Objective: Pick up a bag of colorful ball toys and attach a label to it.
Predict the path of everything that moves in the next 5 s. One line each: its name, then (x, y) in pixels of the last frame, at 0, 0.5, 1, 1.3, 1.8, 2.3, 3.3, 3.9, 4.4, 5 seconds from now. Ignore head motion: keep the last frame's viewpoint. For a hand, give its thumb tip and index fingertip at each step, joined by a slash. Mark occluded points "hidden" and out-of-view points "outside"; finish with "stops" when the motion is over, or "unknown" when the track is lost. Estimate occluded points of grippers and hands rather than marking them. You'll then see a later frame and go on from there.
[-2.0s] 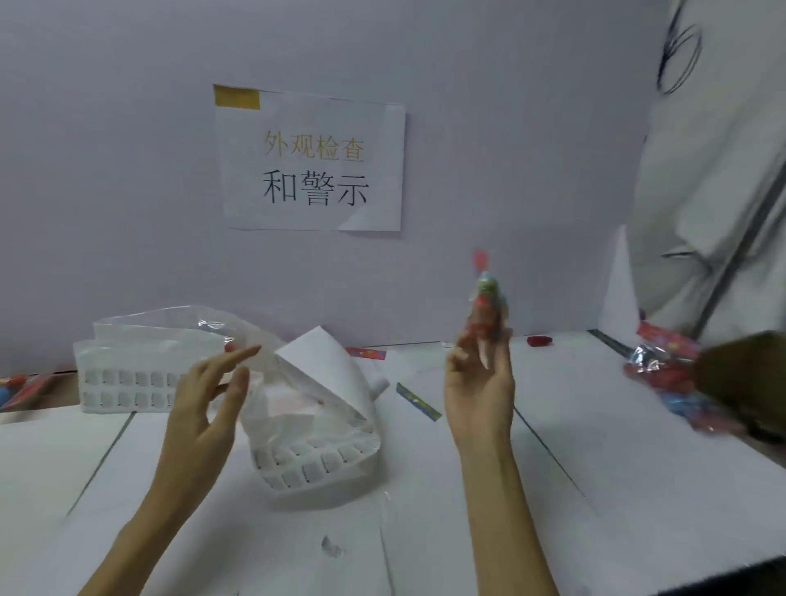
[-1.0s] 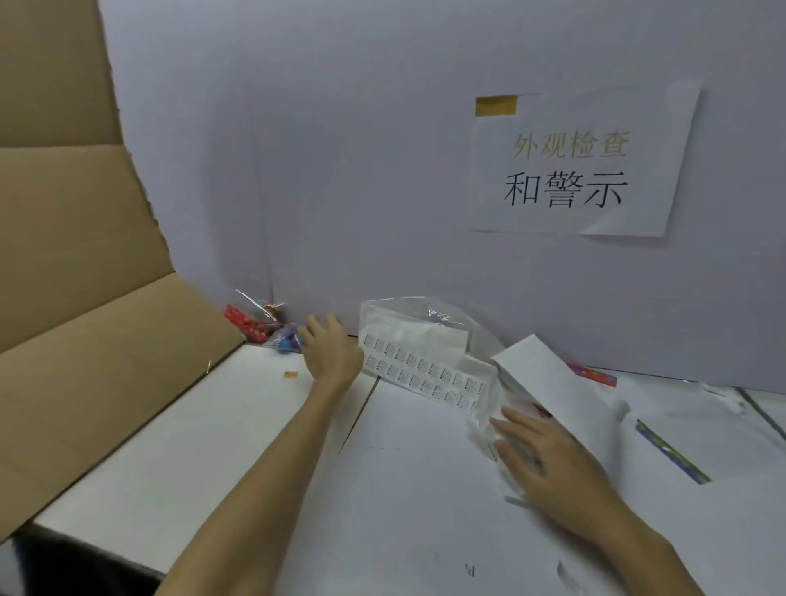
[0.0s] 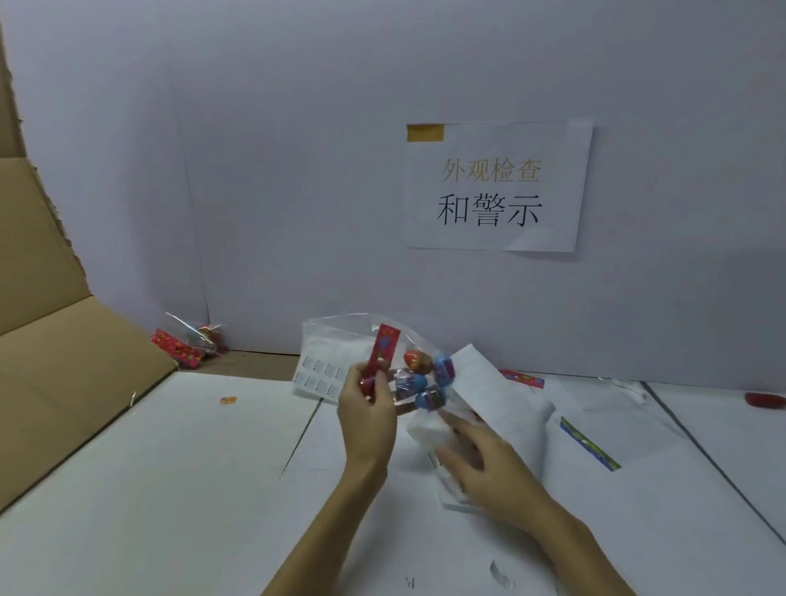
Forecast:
clear bag of blue and orange ball toys: (414, 375) (454, 413) (442, 389) (439, 390) (453, 412) (466, 436) (447, 408) (440, 419) (431, 402) (423, 397)
long white strip of label stickers: (452, 449) (482, 465) stops
left hand: (380, 372)/(384, 365) (424, 381)/(423, 399) (399, 365)/(415, 394) (417, 378)/(413, 358) (419, 375)/(437, 379) (412, 371)/(425, 365) (432, 380)/(404, 335) (405, 364)/(398, 362) (415, 377)/(420, 368) (423, 398)/(416, 356)
right hand: (437, 444)/(434, 412) (483, 393)/(470, 390) (478, 409)/(473, 378) (478, 415)/(462, 403) (492, 391)/(471, 383) (495, 393)/(471, 391) (472, 414)/(475, 365) (485, 407)/(466, 387) (477, 405)/(459, 392) (439, 437)/(449, 403)

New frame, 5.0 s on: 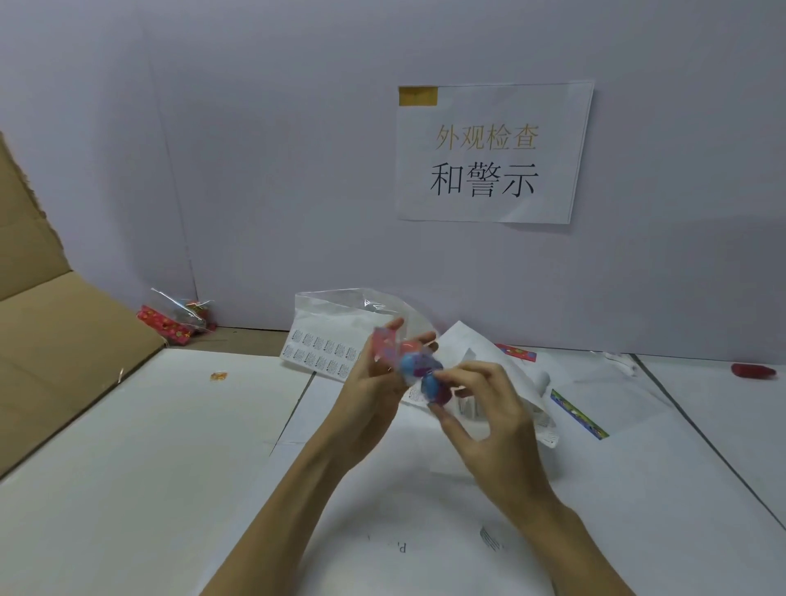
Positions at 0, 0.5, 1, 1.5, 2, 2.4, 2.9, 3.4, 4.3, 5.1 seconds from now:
clear bag of blue and orange ball toys: (414, 365) (418, 350) (420, 344) (415, 361) (391, 344) (416, 345) (419, 355) (417, 358) (378, 327) (418, 344)
long white strip of label stickers: (469, 412) (469, 412) (469, 412) (453, 419) (454, 417) (449, 421) (445, 427) (432, 425) (452, 438) (452, 438)
small white printed label: hidden hidden hidden hidden hidden hidden hidden (441, 409) (478, 362) (441, 380)
left hand: (416, 369)/(408, 329) (423, 358)/(407, 327) (415, 356)/(391, 324) (409, 341)/(410, 357) (386, 349)/(366, 307) (442, 376)/(436, 366) (436, 375)/(428, 376) (432, 369)/(427, 371) (396, 342)/(384, 323) (426, 359)/(426, 341)
right hand: (431, 408)/(441, 374) (472, 381)/(458, 355) (448, 395)/(446, 371) (430, 411)/(426, 366) (439, 411)/(447, 372) (442, 414)/(441, 381) (428, 417)/(435, 401) (438, 411)/(445, 403) (487, 365)/(481, 358) (453, 381)/(451, 375)

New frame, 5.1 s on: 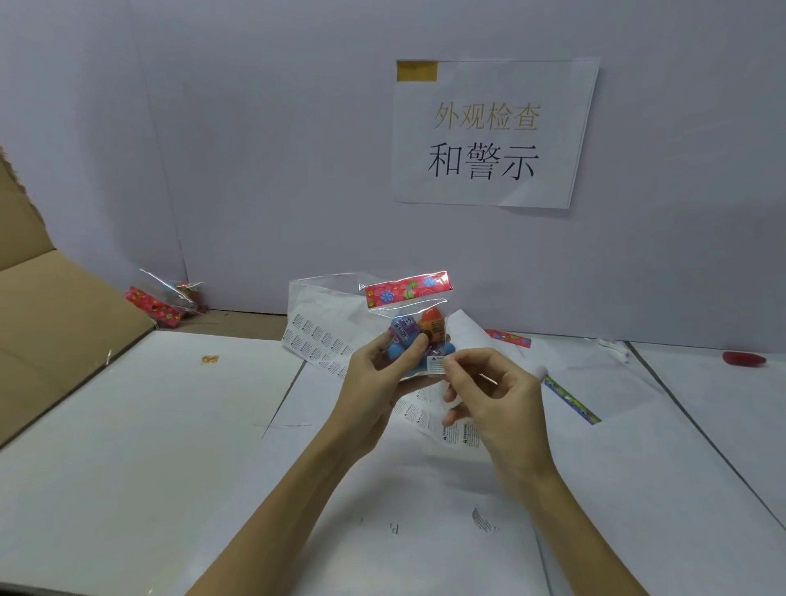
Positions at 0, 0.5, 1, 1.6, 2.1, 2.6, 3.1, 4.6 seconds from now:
clear bag of blue and orange ball toys: (414, 328) (418, 328) (407, 324) (423, 328) (450, 341) (484, 359) (466, 358) (456, 323)
left hand: (421, 343)/(422, 325) (425, 344)/(425, 324) (435, 349)/(423, 323) (445, 348)/(437, 322) (422, 371)/(422, 337) (414, 346)/(411, 308) (434, 357)/(434, 345) (428, 332)/(420, 304)
right hand: (448, 366)/(447, 359) (451, 365)/(448, 358) (489, 342)/(511, 317) (458, 352)/(448, 352) (483, 336)/(461, 343) (514, 343)/(499, 336) (501, 340)/(480, 332) (462, 355)/(479, 328)

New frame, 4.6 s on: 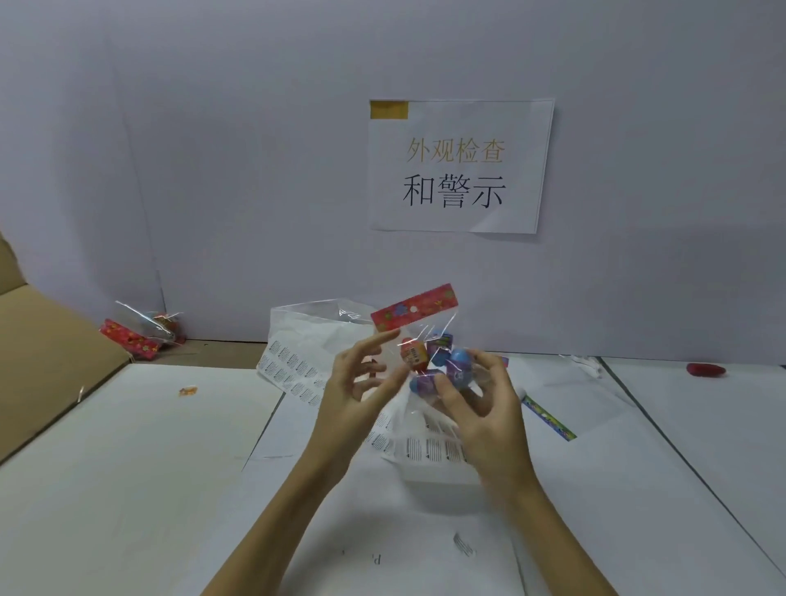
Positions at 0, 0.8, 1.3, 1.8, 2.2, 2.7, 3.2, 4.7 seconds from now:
clear bag of red, brown and blue ball toys: (147, 328) (147, 328) (147, 328) (144, 326) (140, 321) (246, 258) (427, 390) (400, 417)
long white strip of label stickers: (420, 442) (420, 442) (382, 430) (352, 417) (358, 410) (417, 442) stops
left hand: (403, 359)/(396, 331) (380, 363)/(400, 373) (271, 335)/(269, 333) (181, 323)/(183, 316) (164, 328)/(168, 327) (257, 266)/(258, 251) (397, 353)/(410, 364) (384, 362)/(393, 372)
right hand: (437, 379)/(453, 352) (683, 337)/(644, 311) (398, 439)/(385, 411) (384, 416)/(392, 424) (392, 432)/(382, 402) (396, 427)/(387, 403) (465, 362)/(430, 381) (433, 392)/(421, 418)

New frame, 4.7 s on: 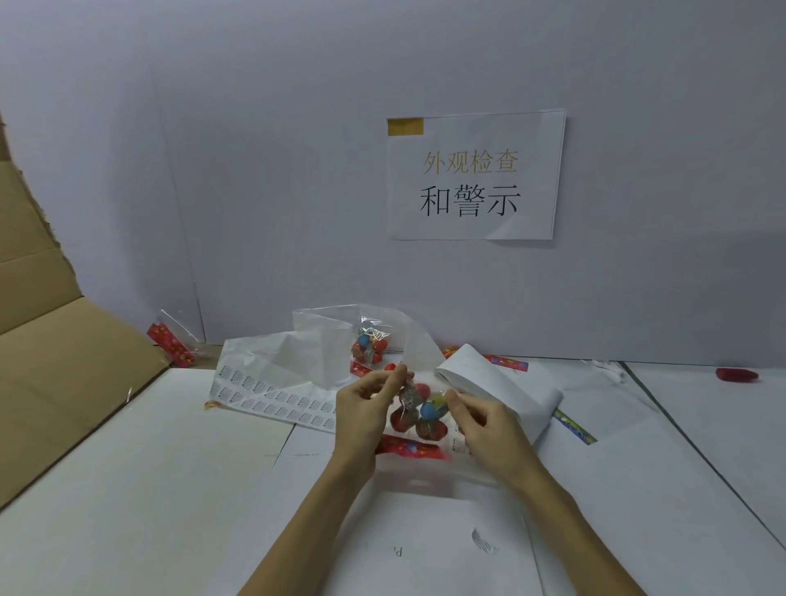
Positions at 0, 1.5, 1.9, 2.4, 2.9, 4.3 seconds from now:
clear bag of red, brown and blue ball toys: (418, 415) (427, 378) (394, 375) (403, 387) stops
left hand: (403, 365)/(412, 375) (424, 376)/(400, 344) (397, 378)/(409, 371) (431, 420)/(432, 413) (428, 418)/(428, 407) (427, 407)/(427, 408)
right hand: (451, 393)/(440, 419) (458, 388)/(458, 378) (469, 401)/(450, 377) (449, 429)/(445, 408) (447, 421)/(446, 400) (447, 419)/(437, 404)

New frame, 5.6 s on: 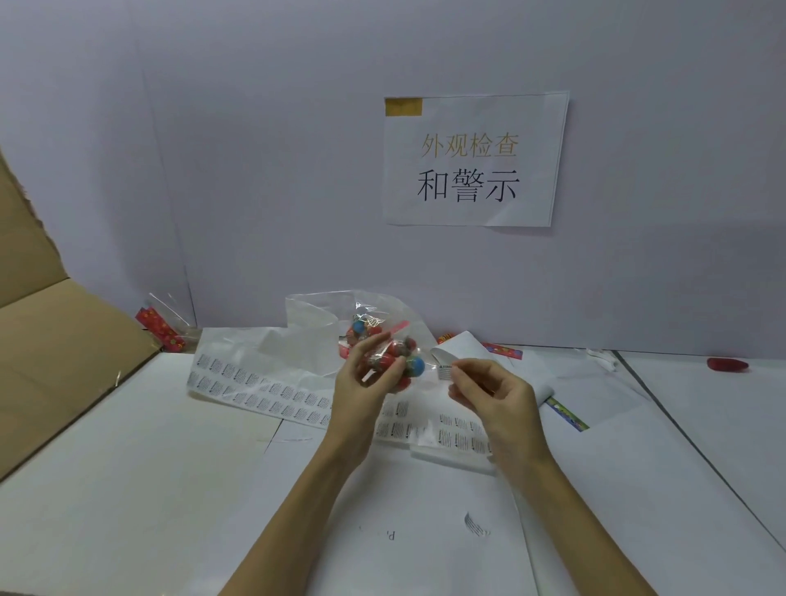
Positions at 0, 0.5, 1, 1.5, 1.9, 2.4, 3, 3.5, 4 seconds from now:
clear bag of red, brown and blue ball toys: (393, 359) (415, 366) (410, 369) (419, 364) (427, 359) (419, 374) (417, 381) (398, 381) hidden
small white printed label: (446, 372) (438, 384) (436, 382) (444, 379) (438, 383) (440, 380) (438, 392) hidden hidden
left hand: (406, 359)/(392, 332) (430, 370)/(421, 340) (432, 379)/(420, 341) (435, 374)/(415, 333) (408, 348)/(416, 355) (403, 341)/(397, 336) (380, 337)/(377, 333) (427, 371)/(395, 333) (382, 353)/(403, 372)
right hand: (454, 373)/(454, 366) (445, 380)/(446, 373) (455, 373)/(472, 337) (462, 366)/(445, 361) (432, 403)/(433, 388) (455, 371)/(458, 373) (442, 384)/(441, 379) (443, 376)/(425, 388) (705, 374)/(652, 353)

